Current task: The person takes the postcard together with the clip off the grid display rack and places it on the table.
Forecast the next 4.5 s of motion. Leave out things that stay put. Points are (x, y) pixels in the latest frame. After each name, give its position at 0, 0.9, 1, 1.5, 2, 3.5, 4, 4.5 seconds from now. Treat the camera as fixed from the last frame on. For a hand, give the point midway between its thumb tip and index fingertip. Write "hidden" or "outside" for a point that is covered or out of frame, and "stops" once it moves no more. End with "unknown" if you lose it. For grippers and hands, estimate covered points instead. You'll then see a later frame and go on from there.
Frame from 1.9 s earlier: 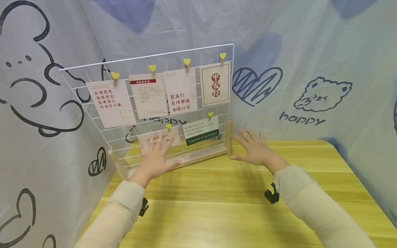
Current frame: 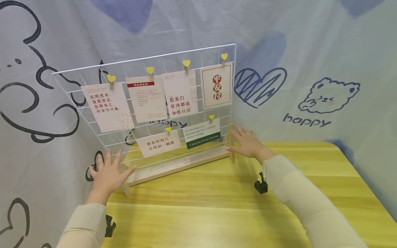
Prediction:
left hand: (131, 155) (124, 152) (124, 151) (123, 148) (122, 148) unknown
right hand: (225, 137) (222, 130) (221, 130) (221, 128) stops

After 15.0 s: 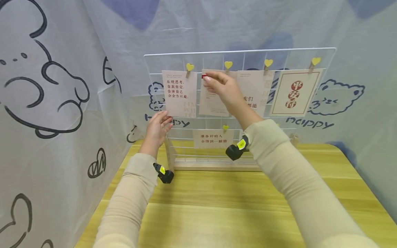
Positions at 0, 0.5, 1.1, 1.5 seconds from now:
right hand: (204, 79) (198, 69) (190, 66) (187, 66)

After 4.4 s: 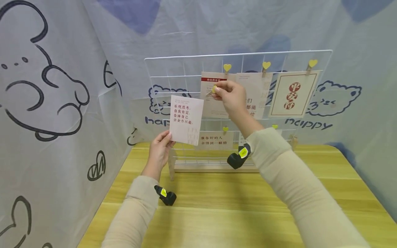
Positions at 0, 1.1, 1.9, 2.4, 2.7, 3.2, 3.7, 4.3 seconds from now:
pale pink postcard with four lines of red text: (185, 120) (181, 136) (180, 148) (177, 158) (176, 162) (174, 171) (173, 177) (172, 187)
wooden clip with yellow heart: (213, 91) (238, 116) (251, 136) (262, 147) (270, 155) (278, 164) (285, 174) (292, 184)
left hand: (172, 132) (169, 147) (167, 159) (167, 168) (165, 173) (164, 180) (162, 186) (161, 196)
right hand: (212, 89) (235, 114) (247, 133) (260, 145) (267, 151) (274, 160) (280, 170) (287, 179)

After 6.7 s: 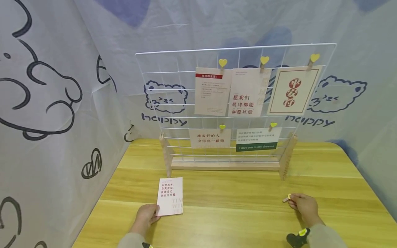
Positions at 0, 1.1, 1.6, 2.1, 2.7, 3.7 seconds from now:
left hand: (158, 204) (155, 202) (155, 202) (157, 192) (160, 179) (168, 158)
right hand: (284, 193) (288, 194) (291, 190) (284, 180) (277, 170) (257, 143)

